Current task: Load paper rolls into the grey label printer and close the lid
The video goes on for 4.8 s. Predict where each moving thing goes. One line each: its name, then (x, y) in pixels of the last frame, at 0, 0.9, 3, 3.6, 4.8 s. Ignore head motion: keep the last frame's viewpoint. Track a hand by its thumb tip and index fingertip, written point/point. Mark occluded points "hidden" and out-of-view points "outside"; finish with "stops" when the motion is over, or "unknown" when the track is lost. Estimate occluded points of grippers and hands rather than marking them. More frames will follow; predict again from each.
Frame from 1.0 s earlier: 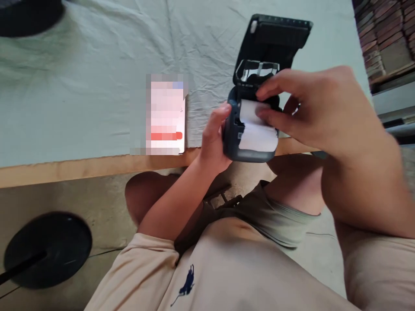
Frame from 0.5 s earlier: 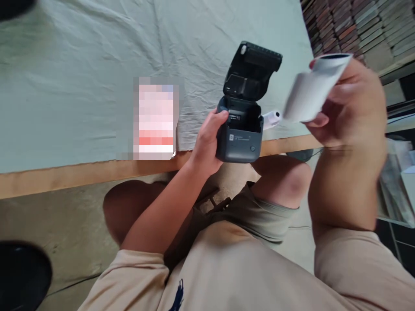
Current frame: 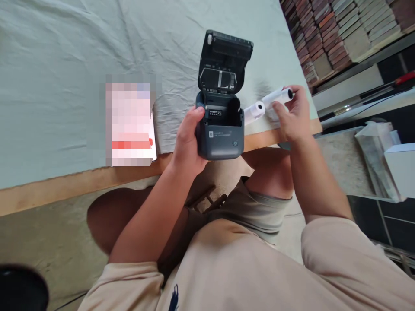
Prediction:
white paper roll with wide black core: (279, 99) (266, 100) stops
white paper roll with narrow core: (254, 111) (269, 108) hidden (228, 144) (225, 123)
right hand: (269, 105)/(278, 94) (271, 106)/(264, 98) (255, 59)/(245, 57) (224, 120)/(222, 102) (234, 118)/(242, 110)

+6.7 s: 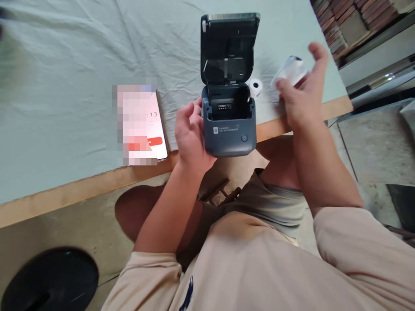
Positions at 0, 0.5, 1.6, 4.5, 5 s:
white paper roll with wide black core: (289, 73) (297, 60) (235, 118) (286, 81) (286, 81)
left hand: (193, 97)/(213, 95) (201, 94)/(219, 95) (238, 122)/(214, 86) (178, 101)/(193, 81) (180, 98)/(191, 80)
right hand: (276, 83)/(295, 49) (263, 92)/(272, 21) unknown

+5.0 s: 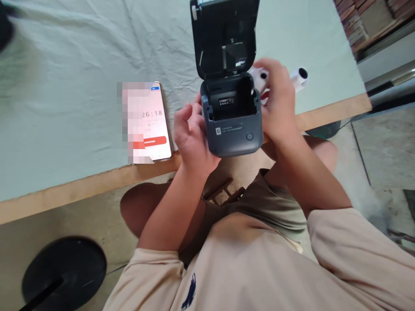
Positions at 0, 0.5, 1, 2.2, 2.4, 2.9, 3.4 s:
grey label printer: (232, 116) (236, 117) (240, 123) (243, 120) (242, 119) (246, 112) (249, 115)
white paper roll with narrow core: (260, 79) (256, 89) (251, 101) (252, 135) (247, 134) (237, 131) (241, 103)
left hand: (185, 96)/(197, 77) (190, 96)/(200, 77) (219, 107)/(221, 79) (243, 122)/(223, 84) (209, 100)/(226, 83) (219, 106)/(226, 83) (209, 94)/(243, 89)

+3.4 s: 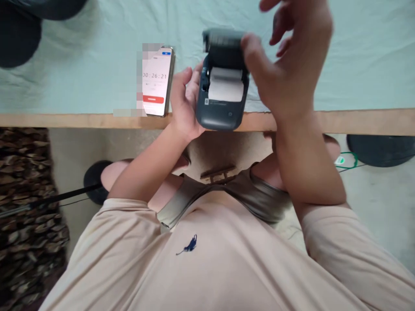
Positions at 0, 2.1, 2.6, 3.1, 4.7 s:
grey label printer: (223, 93) (207, 84) (208, 87) (216, 92) (208, 90)
white paper roll with wide black core: (300, 65) (300, 65) (308, 27) (223, 53) (211, 117)
white paper roll with narrow core: (226, 81) (259, 62) stops
left hand: (190, 64)/(217, 64) (185, 67)/(196, 63) (186, 67)/(200, 63) (202, 75)/(207, 58) (183, 71)/(204, 68)
right hand: (250, 43)/(252, 23) (290, 74)/(317, 34) (276, 57)/(281, 27) (234, 75)/(215, 38) (210, 80)/(199, 76)

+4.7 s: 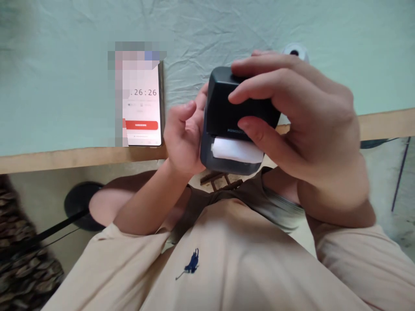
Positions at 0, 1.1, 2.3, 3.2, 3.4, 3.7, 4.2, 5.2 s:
grey label printer: (237, 121) (244, 127) (240, 115) (238, 117) (242, 119) (241, 121) (248, 121) (248, 118)
white paper roll with wide black core: (237, 150) (255, 119) (380, 38) (340, 32) (332, 31) stops
white paper roll with narrow core: (296, 54) (296, 54) (296, 54) hidden (314, 54) (263, 109) (249, 121) (244, 144)
left hand: (194, 93)/(219, 83) (210, 91)/(236, 85) (192, 81)/(224, 85) (195, 91)/(219, 87) (217, 104)/(224, 79) (229, 103)/(228, 80) (246, 133)/(228, 76) (219, 97)/(226, 74)
right hand: (252, 117)/(232, 110) (269, 115)/(269, 108) (326, 71)/(365, 30) unknown

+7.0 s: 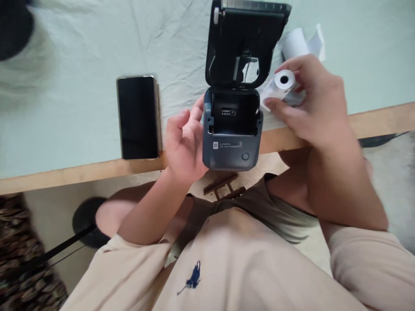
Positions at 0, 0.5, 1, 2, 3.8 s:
grey label printer: (232, 129) (233, 128) (232, 129) (237, 130) (242, 136)
white paper roll with wide black core: (296, 45) (293, 51) (247, 106) (238, 158) (332, 83)
left hand: (188, 102)/(214, 96) (186, 100)/(215, 97) (188, 103)/(214, 93) (236, 139)/(217, 91) (200, 103)/(230, 103)
right hand: (270, 102)/(278, 75) (291, 65)/(313, 24) (248, 118)/(253, 113) unknown

